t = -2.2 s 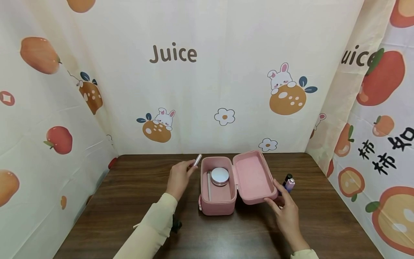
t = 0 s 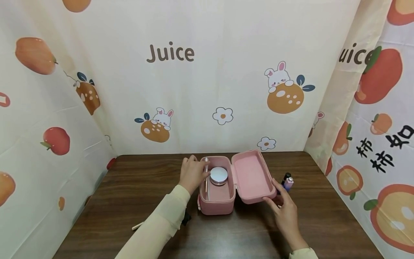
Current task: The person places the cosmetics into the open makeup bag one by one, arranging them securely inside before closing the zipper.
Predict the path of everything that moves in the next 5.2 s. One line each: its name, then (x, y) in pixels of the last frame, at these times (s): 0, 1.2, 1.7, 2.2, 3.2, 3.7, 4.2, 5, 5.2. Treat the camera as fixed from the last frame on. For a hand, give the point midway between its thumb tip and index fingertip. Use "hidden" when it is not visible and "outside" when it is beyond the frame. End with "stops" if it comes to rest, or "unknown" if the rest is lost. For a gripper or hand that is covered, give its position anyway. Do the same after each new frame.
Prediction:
white makeup brush: (206, 176) hidden hidden hidden (203, 185) stops
brown and gold makeup brush: (138, 226) (138, 226) (138, 226) (138, 226) (138, 226) (138, 226) (156, 217) (163, 205) (169, 198)
left hand: (210, 169) (207, 178) (207, 177) (207, 177) (162, 195) (158, 216) (160, 219) (167, 203) (171, 196)

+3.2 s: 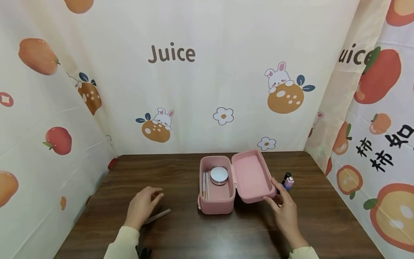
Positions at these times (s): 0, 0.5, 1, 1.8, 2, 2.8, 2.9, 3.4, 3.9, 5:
brown and gold makeup brush: (153, 218) (153, 218) (159, 214) (165, 203) (171, 196) (192, 181) (195, 179) (207, 180) (209, 184) (210, 191)
left hand: (163, 194) (159, 215) (161, 218) (168, 202) (172, 196) (199, 175) (202, 174) (214, 172) (213, 173) (206, 180)

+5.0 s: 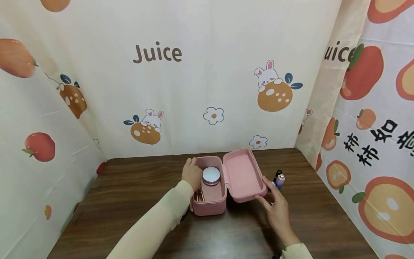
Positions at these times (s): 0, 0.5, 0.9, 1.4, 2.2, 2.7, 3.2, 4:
pink makeup bag: (226, 183) (226, 183) (226, 183) (226, 183) (217, 179) (209, 179) stops
left hand: (197, 182) (197, 179) (200, 168) (194, 160) (182, 174) (179, 191) (188, 157) (189, 157)
right hand: (261, 189) (261, 189) (261, 189) (262, 188) (253, 159) (237, 146) (237, 147) (235, 189)

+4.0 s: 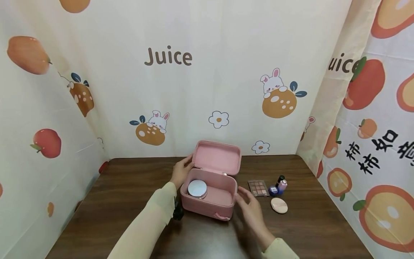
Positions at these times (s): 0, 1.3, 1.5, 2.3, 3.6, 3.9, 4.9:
pink makeup bag: (212, 181) (206, 185) (207, 185) (206, 188) (202, 190) stops
white makeup brush: hidden (223, 203) (223, 202) (227, 203) (231, 194) stops
left hand: (193, 158) (174, 171) (175, 152) (189, 151) (171, 168) stops
right hand: (238, 191) (236, 170) (235, 170) (244, 175) (235, 177) (235, 176) (255, 191)

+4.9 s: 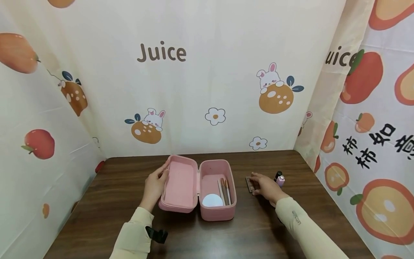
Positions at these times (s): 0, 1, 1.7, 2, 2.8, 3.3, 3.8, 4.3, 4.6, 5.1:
eyeshadow palette: (253, 184) (247, 175) (224, 163) (213, 169) (206, 182) (205, 184) (205, 185) (206, 185) (206, 186) (210, 188)
right hand: (252, 187) (245, 180) (221, 168) (210, 176) (206, 189) (206, 191) (205, 190) (206, 190) (205, 190) (204, 179)

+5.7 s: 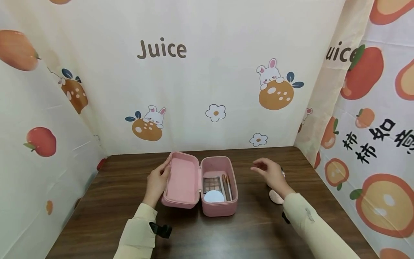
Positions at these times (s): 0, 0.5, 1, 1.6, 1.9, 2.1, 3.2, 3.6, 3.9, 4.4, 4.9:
round peach powder puff: (276, 197) (276, 197) (276, 196) (273, 196) (267, 194) (261, 189) (211, 193) (210, 195) stops
right hand: (252, 167) (274, 188) (275, 197) (272, 197) (265, 194) (259, 188) (209, 194) (209, 197) (210, 198) (209, 195) (254, 155)

